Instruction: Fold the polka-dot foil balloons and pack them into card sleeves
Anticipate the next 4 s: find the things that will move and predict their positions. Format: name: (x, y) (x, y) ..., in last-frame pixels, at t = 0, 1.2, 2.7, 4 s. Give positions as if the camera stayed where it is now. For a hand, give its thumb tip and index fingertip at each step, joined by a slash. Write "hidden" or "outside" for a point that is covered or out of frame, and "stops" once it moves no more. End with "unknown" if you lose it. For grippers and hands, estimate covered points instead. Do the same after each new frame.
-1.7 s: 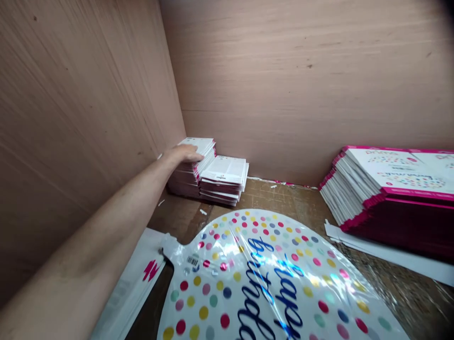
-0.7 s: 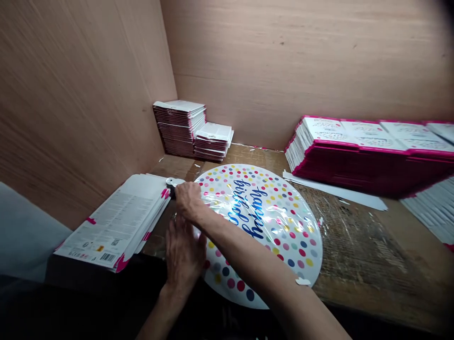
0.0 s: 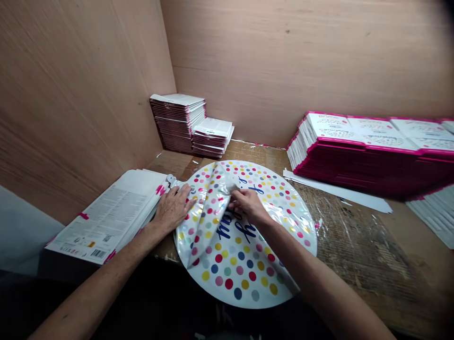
polka-dot foil birthday balloon: (238, 231) (258, 218) (251, 191) (240, 235)
left hand: (194, 201)/(192, 190) (254, 201)/(252, 253) (247, 199)/(236, 184) (213, 254)/(229, 237)
right hand: (230, 194)/(227, 200) (305, 264)/(320, 230) (282, 205)/(278, 191) (271, 248)/(255, 241)

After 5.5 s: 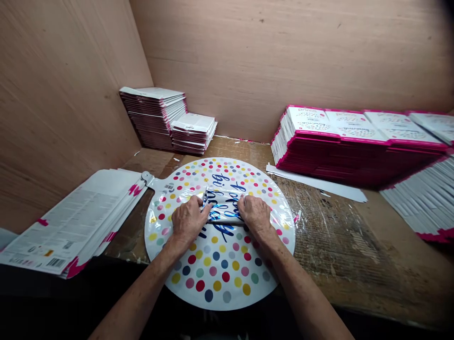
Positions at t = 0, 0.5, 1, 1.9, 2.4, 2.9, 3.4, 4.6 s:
polka-dot foil birthday balloon: (223, 208) (226, 213) (225, 241) (237, 242) (239, 236) (218, 266) (243, 261) (243, 244)
white and pink card sleeve: (75, 219) (75, 219) (75, 219) (75, 219) (75, 219) (75, 219) (78, 215) (183, 200)
left hand: (209, 205)/(202, 206) (211, 204)/(197, 196) (215, 211)/(209, 200) (219, 248)/(221, 243) (224, 226)/(211, 214) (195, 221)/(190, 219) (109, 215)/(101, 228) (212, 215)/(212, 211)
right hand: (243, 199)/(245, 207) (223, 199)/(225, 198) (220, 219)/(225, 218) (256, 253)/(253, 253) (232, 221)/(236, 217) (213, 239)/(214, 244) (237, 237)/(237, 244) (233, 223)/(242, 226)

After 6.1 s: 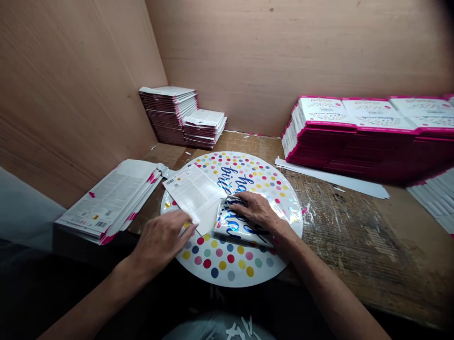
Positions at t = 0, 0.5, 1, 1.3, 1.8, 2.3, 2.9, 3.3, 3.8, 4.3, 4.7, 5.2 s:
polka-dot foil birthday balloon: (240, 223) (230, 218) (227, 212) (225, 209) (226, 231) (218, 218) hidden hidden hidden hidden hidden hidden
white and pink card sleeve: (193, 195) (189, 185) (204, 175) (196, 171) (203, 181) (222, 192) (235, 208) (244, 213) (249, 214) (246, 207) (248, 206) (258, 211)
left hand: (192, 229)/(187, 228) (196, 210)/(197, 212) (210, 205)/(205, 198) (212, 198)/(204, 193) (186, 197)/(230, 194) (204, 197)/(234, 195) (216, 210)/(232, 207) (228, 212)/(228, 230) (240, 269)/(248, 232) (236, 231)/(227, 235) (239, 241)/(234, 244) (238, 227)/(232, 220)
right hand: (230, 205)/(232, 202) (223, 199)/(227, 185) (230, 190)/(233, 193) (225, 209)/(235, 187) (237, 243)/(221, 227) (221, 234)/(217, 214) (238, 253)/(230, 237) (247, 253)/(237, 242) (262, 254)/(253, 240) (257, 234)/(261, 235) (252, 240)/(255, 245) (257, 277)/(257, 240)

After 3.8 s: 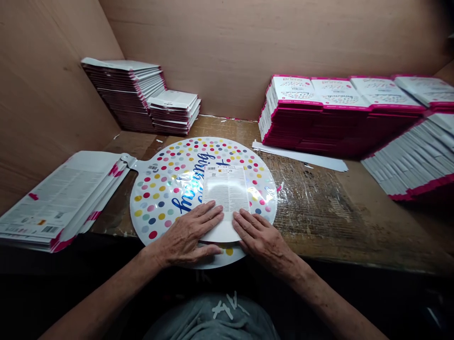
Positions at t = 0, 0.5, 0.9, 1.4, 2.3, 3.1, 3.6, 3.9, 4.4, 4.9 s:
white and pink card sleeve: (226, 198) (224, 193) (225, 192) (236, 196) (215, 187) (167, 96) stops
polka-dot foil birthday balloon: (195, 191) (195, 191) (195, 191) (195, 191) (195, 191) (195, 191) (209, 201) stops
left hand: (220, 252)/(226, 217) (215, 217)/(206, 222) (217, 226)/(214, 229) (217, 213)/(210, 207) (203, 206)/(202, 208) (154, 103)/(152, 107) (140, 202)/(137, 216) (143, 211)/(142, 220) (149, 184)/(148, 185) (175, 201)/(166, 214)
right hand: (241, 235)/(232, 223) (235, 217)/(240, 218) (231, 223)/(234, 227) (236, 257)/(236, 223) (208, 216)/(210, 220) unknown

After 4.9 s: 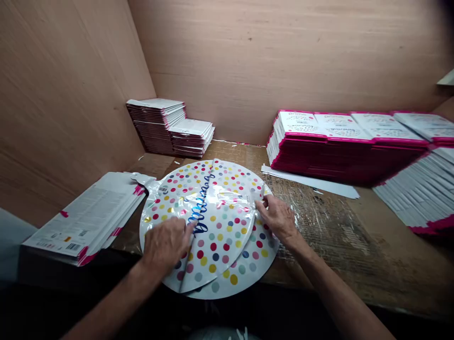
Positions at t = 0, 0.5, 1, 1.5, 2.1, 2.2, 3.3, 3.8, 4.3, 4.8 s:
polka-dot foil birthday balloon: (223, 227) (239, 220) (237, 222) (234, 184) (241, 189) (241, 188) (245, 190) (289, 164) (236, 232) (234, 222)
left hand: (192, 221)/(182, 233) (213, 224)/(191, 249) (199, 206)/(213, 207) (206, 189)/(201, 186) (233, 183)/(222, 169) (235, 182)/(223, 167) (225, 184)/(216, 175) (234, 198)/(227, 196) unknown
right hand: (256, 202)/(257, 205) (250, 243)/(246, 205) (262, 223)/(246, 218) (269, 197)/(270, 204) (271, 200)/(271, 195) (265, 204)/(265, 187) unknown

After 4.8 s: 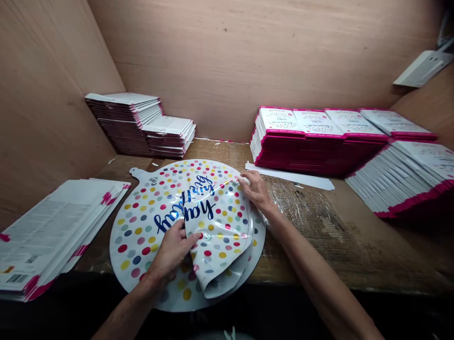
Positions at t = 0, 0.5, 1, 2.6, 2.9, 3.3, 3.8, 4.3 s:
polka-dot foil birthday balloon: (219, 227) (206, 237) (197, 216) (203, 213) (194, 206) (191, 206) (205, 237) (259, 241)
left hand: (206, 231)/(197, 222) (190, 223)/(185, 224) (178, 240)/(186, 234) (188, 227)/(194, 218) (181, 205)/(176, 204) (182, 205)/(173, 202) (185, 208)/(183, 205) (176, 231)/(154, 218)
right hand: (239, 181)/(238, 180) (229, 248)/(217, 227) (220, 218)/(220, 227) (224, 215)/(216, 218) (206, 193)/(213, 197) (191, 195)/(195, 188) (201, 220)/(206, 221) (254, 219)/(259, 227)

